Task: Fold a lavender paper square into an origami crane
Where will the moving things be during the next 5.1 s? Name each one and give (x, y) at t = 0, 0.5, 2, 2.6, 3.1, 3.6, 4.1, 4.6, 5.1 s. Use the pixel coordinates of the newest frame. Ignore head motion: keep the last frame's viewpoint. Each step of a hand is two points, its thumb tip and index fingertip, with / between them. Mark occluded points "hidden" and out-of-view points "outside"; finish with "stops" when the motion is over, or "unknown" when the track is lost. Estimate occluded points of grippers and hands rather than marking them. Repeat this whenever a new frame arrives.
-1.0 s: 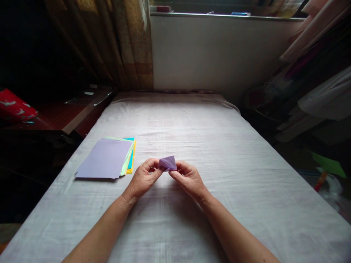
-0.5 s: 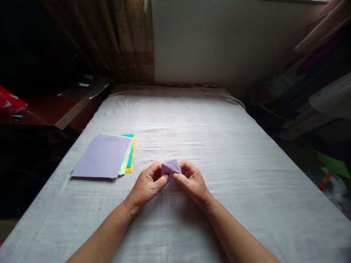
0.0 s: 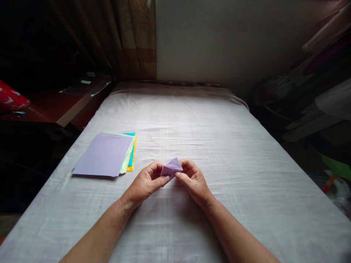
left hand: (174, 177)/(169, 173) (170, 171)/(165, 166) (164, 171)/(165, 169) (161, 170)/(167, 167) (162, 172)/(166, 165) (170, 177)/(172, 169) (170, 174)/(172, 173) (167, 172)/(170, 172) (166, 170)/(167, 170)
right hand: (175, 174)/(179, 170) (174, 177)/(171, 171) (174, 175)/(176, 162) (181, 165)/(179, 166) (178, 165)/(174, 162) (179, 165)/(172, 159) (182, 167)/(175, 159) (182, 168)/(177, 162) (181, 173)/(173, 170)

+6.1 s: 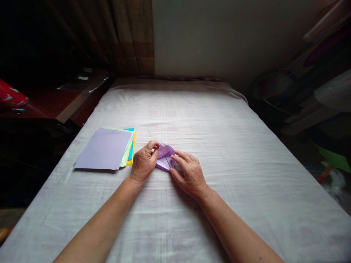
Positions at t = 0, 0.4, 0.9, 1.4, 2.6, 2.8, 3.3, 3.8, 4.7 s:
right hand: (173, 168)/(170, 158) (173, 168)/(169, 156) (171, 155)/(172, 146) (169, 148)/(169, 150) (165, 149)/(165, 145) (164, 147)/(164, 147) (163, 149)/(160, 146) (172, 146)/(168, 146) (168, 149)/(165, 152)

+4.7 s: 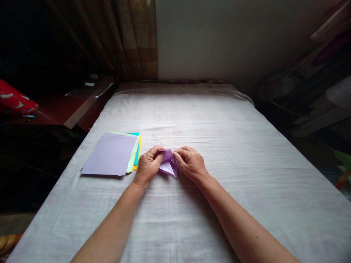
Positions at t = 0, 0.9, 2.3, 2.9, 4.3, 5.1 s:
left hand: (163, 152)/(166, 151) (167, 155)/(164, 149) (168, 156)/(166, 150) (168, 149)/(166, 152) (158, 164)/(157, 158) (158, 160)/(156, 162)
right hand: (174, 154)/(171, 156) (170, 157)/(169, 160) (172, 158)/(173, 160) (173, 156)/(173, 160) (172, 161)/(170, 156) (167, 155)/(170, 158)

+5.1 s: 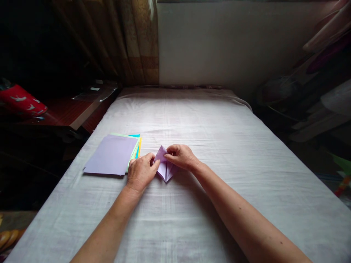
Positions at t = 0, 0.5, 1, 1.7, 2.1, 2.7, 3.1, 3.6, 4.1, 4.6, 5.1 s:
left hand: (157, 161)/(155, 163) (155, 160)/(155, 166) (160, 163)/(156, 168) (160, 157)/(161, 155) (163, 159)/(164, 157) (161, 156)/(164, 154) (165, 159)/(168, 157) (163, 157)/(166, 155) (163, 158)/(164, 158) stops
right hand: (165, 156)/(169, 160) (168, 155)/(168, 159) (167, 153)/(167, 157) (169, 153)/(167, 154) (171, 154)/(167, 149) (170, 151)/(170, 151) (171, 153)/(170, 152) (170, 151)/(170, 144) (169, 149)/(169, 149) (173, 143)/(169, 147) (171, 145)/(169, 147)

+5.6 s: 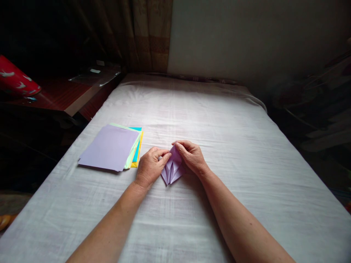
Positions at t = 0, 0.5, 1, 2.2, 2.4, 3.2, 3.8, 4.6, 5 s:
left hand: (168, 155)/(170, 153) (168, 154)/(169, 156) (169, 156)/(170, 157) (185, 203)/(182, 171) (183, 205)/(180, 173) (174, 216)/(176, 182) (172, 212)/(176, 182) (173, 208)/(176, 182) (171, 181)/(173, 176)
right hand: (175, 144)/(172, 146) (176, 145)/(171, 147) (176, 145)/(173, 149) (175, 145)/(174, 147) (175, 144)/(174, 146) (177, 142)/(177, 141) (173, 176)/(165, 164) (181, 151)/(174, 142) (194, 159)/(188, 150)

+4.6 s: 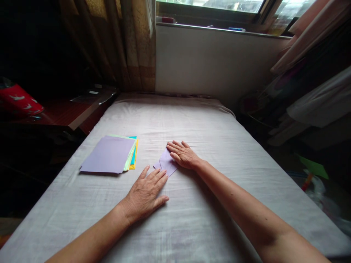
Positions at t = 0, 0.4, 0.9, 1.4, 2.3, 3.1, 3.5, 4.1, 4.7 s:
left hand: (169, 198)/(169, 178) (165, 177)/(166, 173) (161, 171)/(162, 173) (158, 165)/(160, 165) (157, 169)/(163, 167) (160, 175)/(161, 167) (160, 173)/(160, 168) (158, 161)/(159, 162) (154, 160)/(162, 156)
right hand: (171, 153)/(166, 146) (182, 157)/(177, 150) (181, 161)/(175, 153) (179, 160)/(178, 148) (163, 154)/(153, 139) (168, 166)/(167, 168) (169, 166)/(166, 168) (169, 161)/(166, 159) (172, 156)/(169, 154)

